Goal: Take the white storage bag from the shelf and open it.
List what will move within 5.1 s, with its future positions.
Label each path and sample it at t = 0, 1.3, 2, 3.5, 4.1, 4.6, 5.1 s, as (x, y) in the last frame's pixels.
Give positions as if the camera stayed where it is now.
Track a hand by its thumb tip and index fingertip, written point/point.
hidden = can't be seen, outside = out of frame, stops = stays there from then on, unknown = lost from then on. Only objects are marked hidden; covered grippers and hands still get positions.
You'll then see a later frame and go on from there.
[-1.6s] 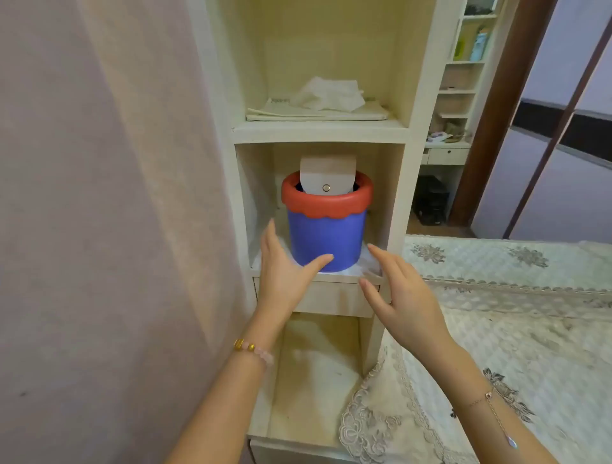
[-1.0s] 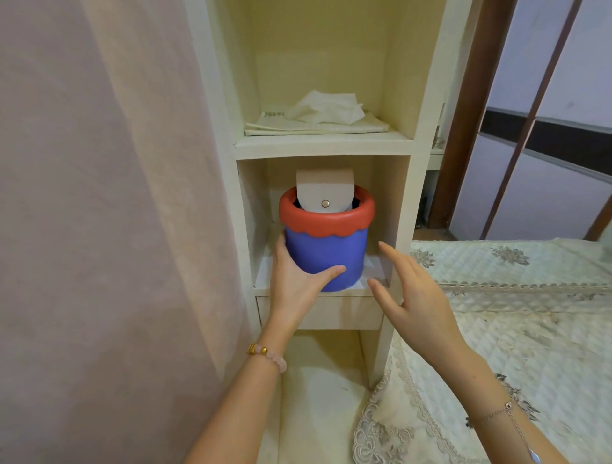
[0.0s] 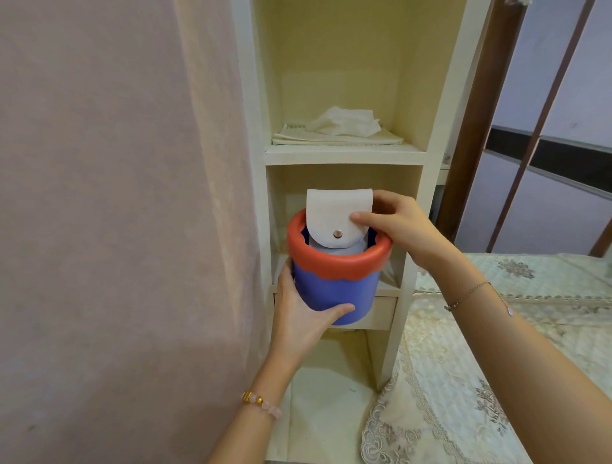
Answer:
blue bin with red rim: (338, 270) (334, 243) (318, 220) (329, 228) stops
white snap-flap storage bag: (338, 225) (363, 134) (372, 217) (365, 450) outside outside outside
left hand: (355, 304)/(305, 250) (350, 269)/(303, 231) (333, 252)/(317, 227) (340, 437)/(317, 384) (346, 420)/(350, 423) (305, 357)/(304, 346) (347, 412)/(341, 378)
right hand: (354, 216)/(350, 199) (392, 101)/(406, 82) (395, 185)/(404, 168) (362, 436)/(362, 401) (364, 460)/(356, 431) outside/(358, 451) outside/(369, 433)

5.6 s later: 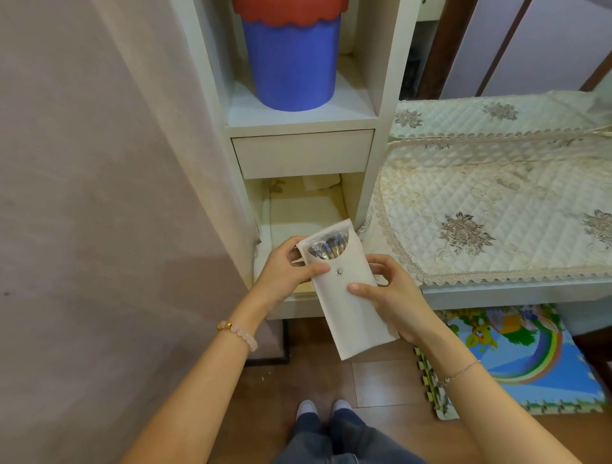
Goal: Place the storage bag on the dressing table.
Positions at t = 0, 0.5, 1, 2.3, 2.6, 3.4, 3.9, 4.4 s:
white snap-flap storage bag: (346, 289) (352, 317) (444, 371) outside outside outside outside outside
left hand: (327, 268)/(320, 245) (340, 284)/(332, 268) (440, 335)/(441, 314) outside outside outside outside outside
right hand: (348, 284)/(358, 258) (357, 304)/(366, 270) (459, 362)/(477, 334) outside outside outside outside outside

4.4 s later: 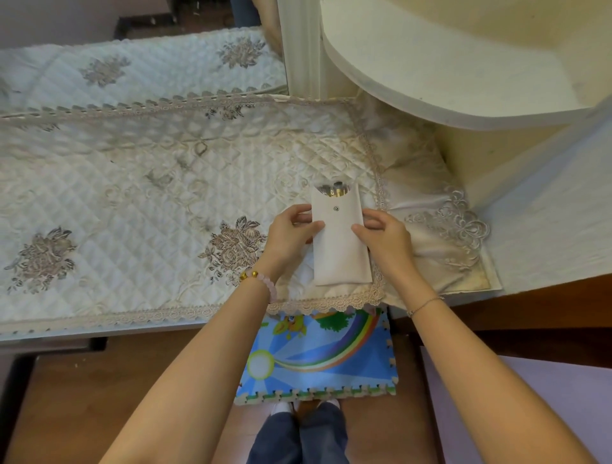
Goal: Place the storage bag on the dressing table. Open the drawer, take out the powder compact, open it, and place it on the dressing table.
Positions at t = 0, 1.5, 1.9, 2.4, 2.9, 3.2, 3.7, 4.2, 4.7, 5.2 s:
small cream wooden drawer: (374, 282) (374, 282) (374, 282) (365, 298) (390, 320) (393, 339) (391, 354) (385, 390) stops
left hand: (320, 223)/(316, 209) (284, 323)/(287, 285) (288, 314)/(296, 277) (283, 324)/(294, 281) (270, 337)/(285, 296) (272, 338)/(286, 296) (275, 340)/(286, 296) (286, 363)/(296, 326) (302, 378)/(300, 334) (306, 378)/(284, 333)
right hand: (354, 225)/(362, 209) (348, 363)/(369, 332) (350, 323)/(341, 318) (344, 318)/(326, 307) (357, 386)/(335, 368) (363, 430)/(339, 407) (369, 454)/(343, 430) outside/(446, 456) (377, 378)/(403, 347) (362, 373)/(382, 320)

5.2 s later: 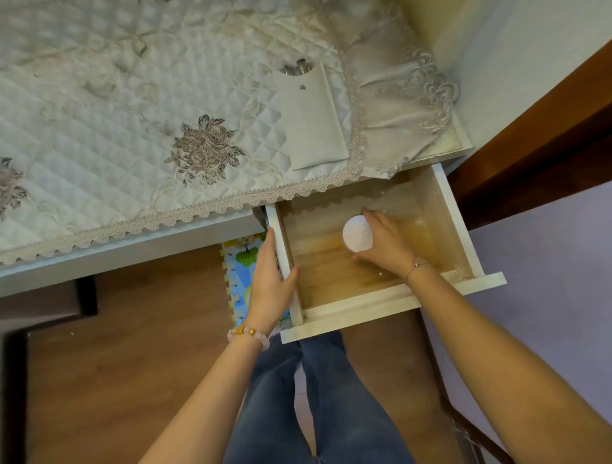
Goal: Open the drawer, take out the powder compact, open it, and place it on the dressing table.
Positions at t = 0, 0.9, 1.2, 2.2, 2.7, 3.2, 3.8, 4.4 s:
round white powder compact: (360, 234) (343, 228) (304, 237) (219, 253) (222, 255) (229, 250) (228, 246) (205, 234)
left hand: (298, 262)/(271, 226) (283, 241)/(273, 213) (275, 251)/(287, 197) (225, 276)/(221, 231) (234, 264)/(233, 226) (232, 252)/(237, 224) (234, 245)/(237, 215) (137, 201)/(174, 189)
right hand: (350, 257)/(364, 209) (329, 246)/(349, 200) (295, 255)/(306, 199) (242, 248)/(222, 227) (240, 243)/(214, 229) (235, 243)/(216, 229) (232, 244)/(228, 222) (212, 269)/(223, 222)

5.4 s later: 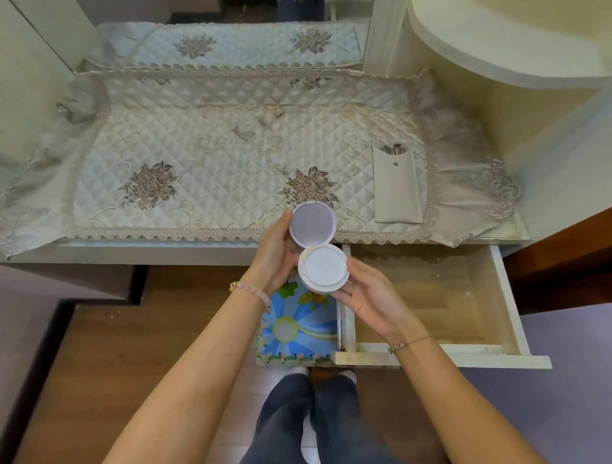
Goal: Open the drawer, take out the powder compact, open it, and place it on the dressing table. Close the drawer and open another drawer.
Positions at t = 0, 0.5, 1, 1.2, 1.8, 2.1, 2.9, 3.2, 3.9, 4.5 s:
small cream wooden drawer: (435, 301) (435, 301) (435, 301) (435, 301) (435, 301) (435, 301) (424, 306) (423, 309) (420, 272) (429, 254)
round white powder compact: (320, 256) (315, 238) (311, 188) (318, 182) stops
left hand: (292, 210)/(309, 216) (290, 195)/(298, 196) (274, 185)/(278, 178) (275, 205)/(276, 194) (273, 211)/(276, 194) (273, 211)/(275, 197) (368, 256)/(384, 231) (365, 256)/(382, 231) stops
right hand: (343, 261)/(327, 254) (336, 245)/(326, 236) (331, 199)/(325, 193) (336, 189)/(332, 185) (335, 189)/(338, 187) (343, 196)/(347, 191) (444, 339)/(462, 343) (465, 354)/(445, 347) (457, 287)/(426, 287) (456, 239)/(421, 249)

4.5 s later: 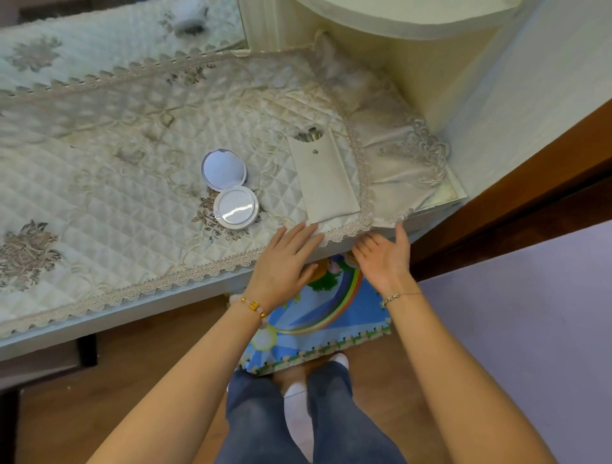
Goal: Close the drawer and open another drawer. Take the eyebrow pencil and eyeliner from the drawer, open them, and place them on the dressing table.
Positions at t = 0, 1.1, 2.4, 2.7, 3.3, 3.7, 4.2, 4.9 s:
small cream wooden drawer: (378, 232) (359, 239) stops
wide cream wooden drawer: (134, 308) (134, 308) (150, 305) (153, 309) (157, 352) (154, 372) stops
left hand: (314, 263)/(318, 234) (148, 340)/(134, 311) (131, 322)/(159, 305) (134, 330)/(164, 312) (143, 421)/(177, 396) (145, 447)/(171, 430) outside (42, 448)/(30, 423)
right hand: (397, 218)/(367, 233) (227, 286)/(229, 236) (152, 273)/(142, 249) (158, 274)/(143, 253) (161, 273)/(144, 256) (162, 273)/(145, 259) (151, 328)/(132, 307) (175, 364)/(166, 337)

